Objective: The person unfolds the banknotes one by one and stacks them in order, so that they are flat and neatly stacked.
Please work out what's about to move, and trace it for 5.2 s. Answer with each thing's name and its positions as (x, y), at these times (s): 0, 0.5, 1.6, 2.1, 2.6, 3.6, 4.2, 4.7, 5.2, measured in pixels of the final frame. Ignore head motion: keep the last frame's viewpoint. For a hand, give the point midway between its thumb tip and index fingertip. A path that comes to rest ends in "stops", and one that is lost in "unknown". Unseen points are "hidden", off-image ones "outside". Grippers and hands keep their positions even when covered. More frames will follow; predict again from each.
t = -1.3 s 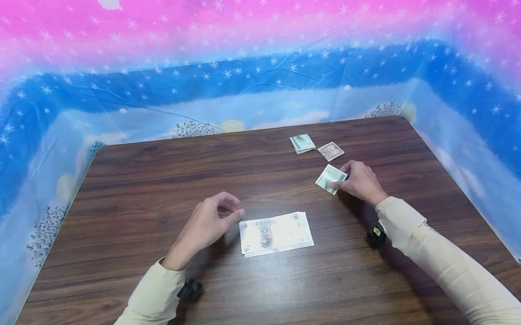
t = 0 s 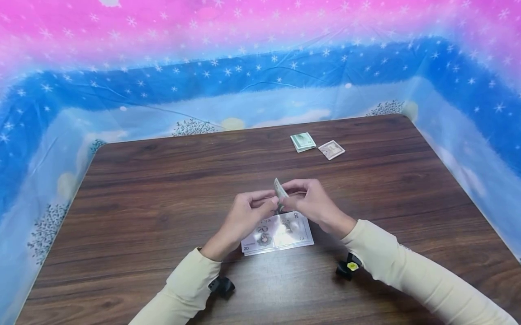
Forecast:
green banknote: (280, 192) (272, 196) (275, 209) (273, 224) (274, 231) stops
green banknote: (303, 142) (303, 142) (303, 142) (303, 142) (303, 142) (303, 142) (299, 142) (297, 142) (293, 148)
left hand: (272, 195) (268, 195) (251, 205) (250, 218) (250, 224) (245, 207) stops
right hand: (273, 194) (265, 201) (286, 201) (286, 213) (287, 218) (305, 152) (300, 150) (302, 144) (298, 147)

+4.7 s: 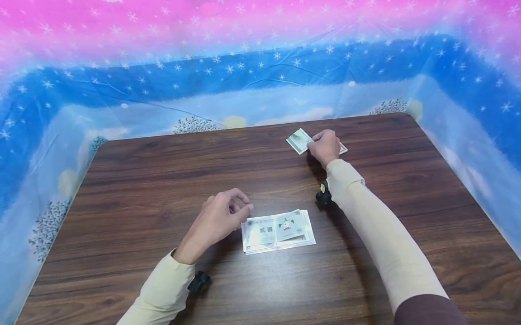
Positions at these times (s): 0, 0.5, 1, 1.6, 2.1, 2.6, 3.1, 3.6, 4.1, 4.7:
green banknote: (300, 141) (296, 147) (286, 178) (276, 188) (275, 194) (275, 195) (276, 195) (275, 203) (276, 223) (276, 227)
left hand: (247, 204) (248, 202) (263, 195) (275, 192) (273, 193) (272, 194) (264, 191) (251, 198) (253, 215) (251, 221)
right hand: (304, 143) (300, 146) (288, 171) (272, 186) (272, 187) (272, 188) (277, 186) (287, 190) (290, 210) (291, 214)

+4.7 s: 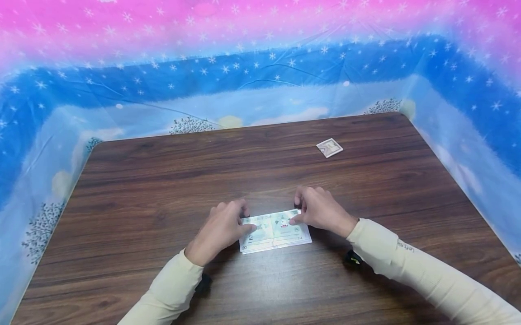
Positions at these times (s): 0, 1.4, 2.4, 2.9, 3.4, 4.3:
small brown banknote: (330, 147) (328, 148) (314, 157) (284, 179) (271, 191) (267, 198)
left hand: (247, 221) (240, 202) (243, 200) (263, 198) (265, 192) (262, 194)
right hand: (288, 213) (323, 152) (313, 155) (285, 175) (268, 192) (264, 200)

